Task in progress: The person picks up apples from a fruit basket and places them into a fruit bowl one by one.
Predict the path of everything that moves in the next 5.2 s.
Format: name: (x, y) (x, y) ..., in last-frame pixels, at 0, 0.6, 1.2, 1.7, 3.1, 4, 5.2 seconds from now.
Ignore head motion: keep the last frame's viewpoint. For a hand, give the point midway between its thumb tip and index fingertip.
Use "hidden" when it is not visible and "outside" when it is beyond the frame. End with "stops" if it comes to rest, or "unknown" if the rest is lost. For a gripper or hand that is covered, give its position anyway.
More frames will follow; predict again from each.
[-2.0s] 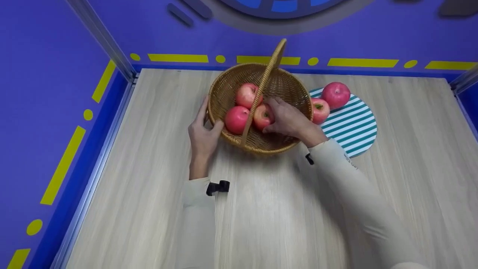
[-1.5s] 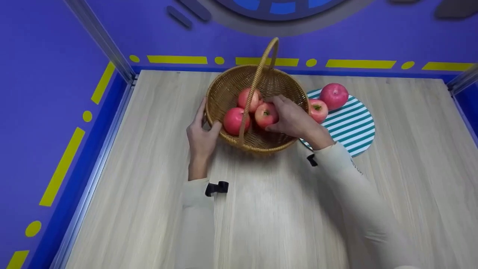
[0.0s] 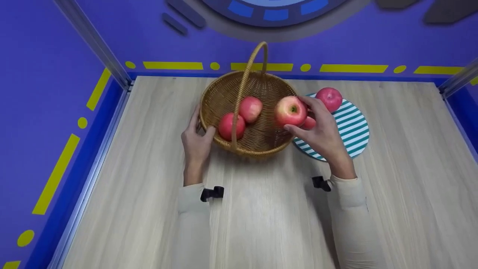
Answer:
red-yellow apple with green stem: (290, 112) (320, 105) (334, 105) (344, 109) (337, 120) stops
right hand: (294, 115) (323, 108) (339, 108) (348, 110) (341, 121) (340, 122) (344, 111)

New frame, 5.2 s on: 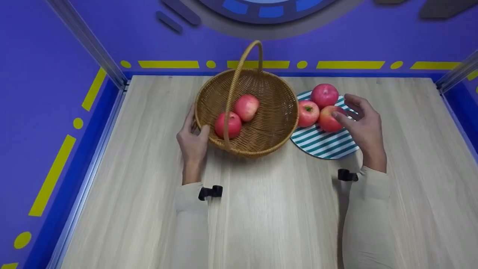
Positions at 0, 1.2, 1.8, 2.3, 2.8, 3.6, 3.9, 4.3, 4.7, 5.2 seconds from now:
pinkish-red apple: (246, 108) (246, 108) (246, 108) (246, 108) (244, 110) (249, 124) (250, 123) (250, 117) (252, 113) (258, 110)
right hand: (341, 107) (290, 120) (283, 114) (254, 108) (252, 110) (251, 126) (251, 125) (252, 120) (255, 116) (262, 112)

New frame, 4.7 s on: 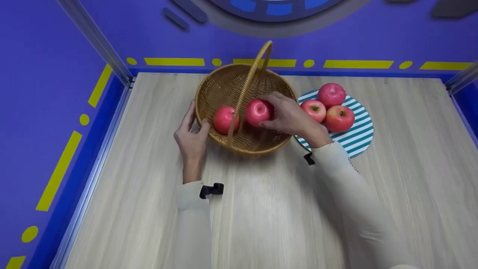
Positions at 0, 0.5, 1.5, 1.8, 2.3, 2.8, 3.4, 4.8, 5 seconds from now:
pinkish-red apple: (259, 113) (265, 109) (289, 104) (301, 104) (321, 102) (345, 101) (365, 102) (373, 114) (372, 116)
right hand: (261, 115) (268, 111) (294, 107) (306, 107) (326, 104) (350, 103) (369, 104) (378, 114) (377, 116)

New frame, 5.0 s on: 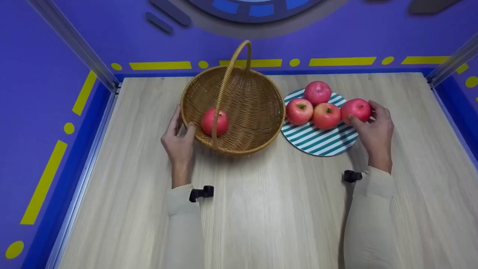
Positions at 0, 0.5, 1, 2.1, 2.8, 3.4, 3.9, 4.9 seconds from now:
right hand: (362, 111) (360, 114) (359, 115) (364, 107) (341, 101) (306, 108) (275, 113) (246, 116)

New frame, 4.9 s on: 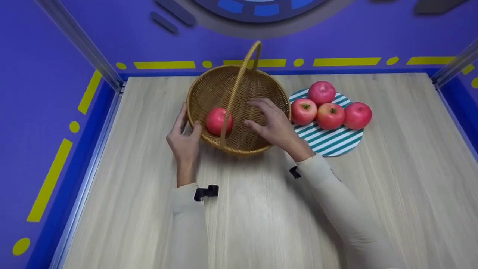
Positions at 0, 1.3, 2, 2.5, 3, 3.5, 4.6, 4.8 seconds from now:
red apple with pale top: (219, 122) (224, 119) (243, 130) (244, 127) (243, 124) (243, 116) (267, 109) (273, 108)
right hand: (249, 116) (236, 123) (243, 133) (247, 129) (243, 127) (247, 119) (272, 112) (279, 110)

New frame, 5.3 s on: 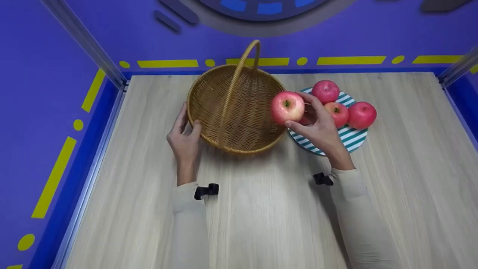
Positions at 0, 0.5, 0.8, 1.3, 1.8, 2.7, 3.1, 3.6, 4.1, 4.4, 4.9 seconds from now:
red apple with pale top: (288, 108) (302, 108) (310, 108) (324, 109) (328, 113) (327, 124) (330, 129) (331, 136) (333, 139) stops
right hand: (294, 112) (307, 111) (316, 112) (330, 113) (334, 116) (334, 124) (337, 131) (337, 139) (340, 143) stops

